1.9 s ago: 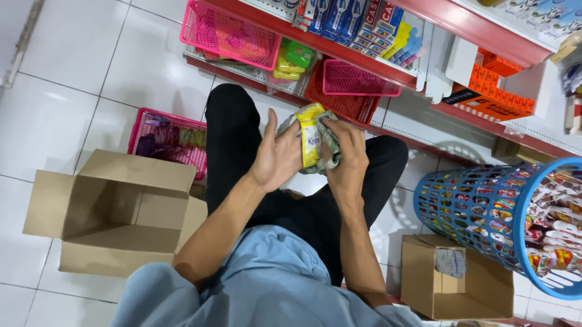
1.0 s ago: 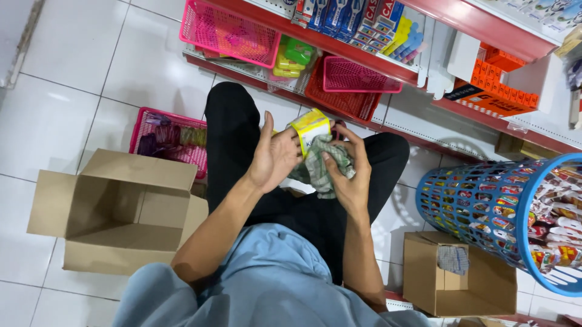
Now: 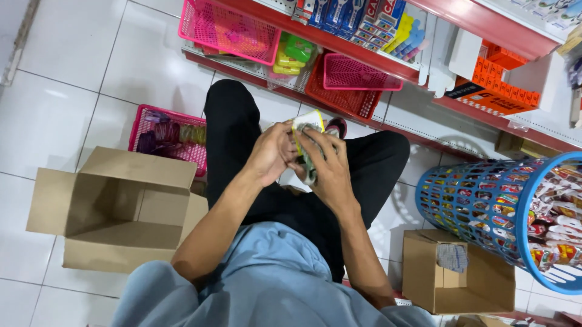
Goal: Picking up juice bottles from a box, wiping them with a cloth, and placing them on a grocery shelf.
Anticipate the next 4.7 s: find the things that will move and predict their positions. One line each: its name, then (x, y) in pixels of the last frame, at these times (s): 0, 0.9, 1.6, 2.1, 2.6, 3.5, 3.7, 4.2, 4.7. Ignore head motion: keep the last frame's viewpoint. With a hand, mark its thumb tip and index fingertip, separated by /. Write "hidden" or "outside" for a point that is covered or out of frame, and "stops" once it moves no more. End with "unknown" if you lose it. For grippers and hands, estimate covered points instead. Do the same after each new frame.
yellow Kispray sachet strip: (307, 124) (296, 151) (308, 147) (316, 144) (306, 115) (322, 149) (309, 133) (306, 122) (292, 95)
green checked cloth: (309, 162) (324, 173) (307, 129) (338, 106) (322, 159) (350, 100) (357, 136) (329, 163) (308, 132)
left hand: (291, 123)/(308, 126) (293, 138)/(292, 147) (288, 122)/(316, 121) (316, 139)/(331, 133) (292, 91)/(316, 84) (321, 143)/(334, 136) (300, 114)/(321, 109) (283, 107)/(316, 107) (279, 115)/(315, 118)
right hand: (292, 163)/(302, 132) (326, 154)/(328, 146) (298, 143)/(309, 114) (328, 126)/(343, 103) (311, 158)/(314, 141) (345, 115)/(354, 103) (374, 125)/(378, 111) (328, 147)/(322, 142) (318, 151)/(305, 126)

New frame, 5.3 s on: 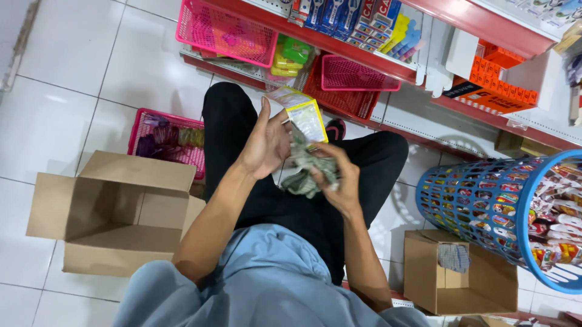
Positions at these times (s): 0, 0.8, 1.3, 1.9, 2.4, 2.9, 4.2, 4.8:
yellow Kispray sachet strip: (305, 118) (313, 116) (315, 114) (305, 104) (302, 118) (309, 112) (307, 121) (315, 113)
green checked cloth: (307, 168) (321, 158) (312, 145) (308, 160) (323, 159) (317, 140) (327, 162) (316, 145)
left hand: (260, 99)/(308, 104) (253, 99)/(308, 99) (263, 106)/(313, 107) (239, 87)/(296, 80) (256, 107)/(303, 104) (260, 111)/(314, 110) (261, 99)/(313, 106) (266, 105)/(320, 108)
right hand: (307, 171)/(308, 150) (340, 145)/(352, 125) (317, 161)/(304, 140) (308, 156)/(322, 129) (322, 148)/(324, 135) (321, 151)/(320, 131) (317, 156)/(327, 128) (305, 157)/(304, 141)

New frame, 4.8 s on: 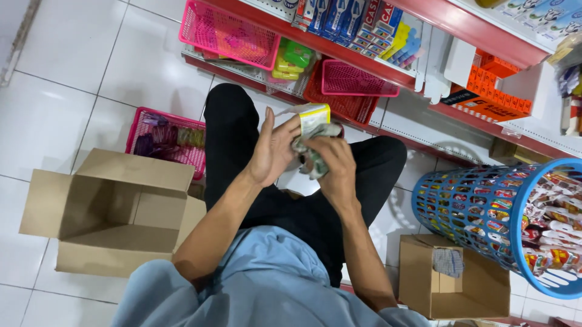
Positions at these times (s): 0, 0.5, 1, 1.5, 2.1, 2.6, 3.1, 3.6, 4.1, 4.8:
yellow Kispray sachet strip: (314, 118) (303, 124) (308, 120) (308, 118) (309, 118) (313, 129) (313, 131) (312, 146) (306, 134) (301, 123)
green checked cloth: (315, 150) (322, 166) (325, 162) (308, 158) (312, 160) (317, 167) (328, 152) (331, 141) (321, 173) (302, 160)
left hand: (265, 109)/(319, 113) (244, 97)/(304, 103) (252, 109)/(308, 103) (248, 109)/(304, 101) (262, 115)/(307, 107) (259, 107)/(314, 117) (255, 113)/(319, 117) (273, 125)/(322, 129) (242, 100)/(309, 112) (243, 109)/(305, 109)
right hand: (304, 161)/(303, 145) (311, 163)/(326, 135) (320, 154)/(338, 131) (304, 166)/(309, 152) (306, 164)/(311, 148) (319, 161)/(323, 147) (325, 146)/(334, 134) (320, 143)/(325, 129) (324, 160)/(335, 137) (307, 158)/(315, 147)

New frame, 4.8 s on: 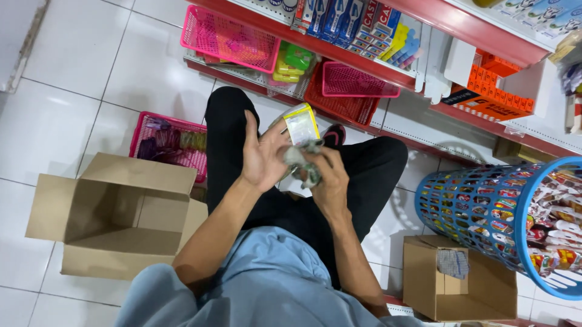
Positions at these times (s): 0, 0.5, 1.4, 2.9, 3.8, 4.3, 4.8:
yellow Kispray sachet strip: (301, 124) (309, 145) (298, 129) (313, 123) (306, 126) (313, 149) (317, 131)
green checked cloth: (303, 162) (326, 147) (306, 181) (306, 152) (308, 161) (329, 149) (313, 167)
left hand: (243, 112)/(306, 111) (264, 124)/(318, 126) (235, 92)/(306, 103) (266, 120)/(315, 123) (252, 114)/(311, 117) (273, 124)/(322, 129) (269, 108)/(322, 117)
right hand: (308, 160)/(316, 148) (322, 146)/(330, 134) (302, 178)/(307, 156) (307, 158)/(309, 145) (313, 158)/(323, 144) (323, 149)/(329, 134) (310, 175)/(308, 156)

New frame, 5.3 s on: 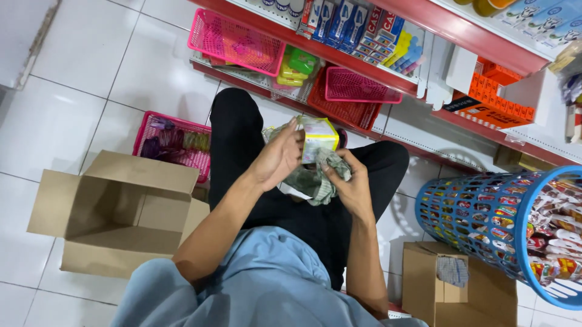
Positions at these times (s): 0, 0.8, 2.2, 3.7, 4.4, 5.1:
yellow Kispray sachet strip: (318, 139) (305, 141) (319, 159) (366, 116) (361, 105) (387, 106)
green checked cloth: (322, 177) (321, 150) (396, 178) (382, 175) stops
left hand: (290, 118)/(324, 127) (307, 134)/(319, 138) (309, 142)/(323, 146) (345, 123)/(342, 115) (372, 71)/(368, 68) (393, 111)/(405, 86)
right hand: (323, 167)/(326, 159) (321, 155)/(323, 137) (383, 188)/(418, 165) (371, 119)/(373, 109) (377, 115)/(384, 110) (405, 102)/(425, 99)

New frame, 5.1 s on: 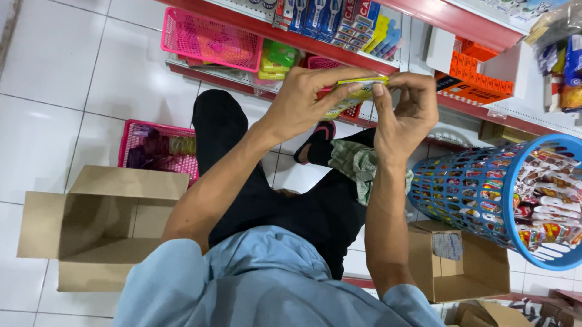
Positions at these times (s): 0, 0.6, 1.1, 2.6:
yellow Kispray sachet strip: (356, 91) (374, 84) (291, 133) (258, 122)
left hand: (362, 96)/(372, 69) (291, 126)/(312, 140) (265, 75)/(293, 79) (232, 86)/(236, 69)
right hand: (376, 85)/(395, 80) (380, 84)/(377, 75) (326, 176)/(323, 172) (287, 175)/(295, 112)

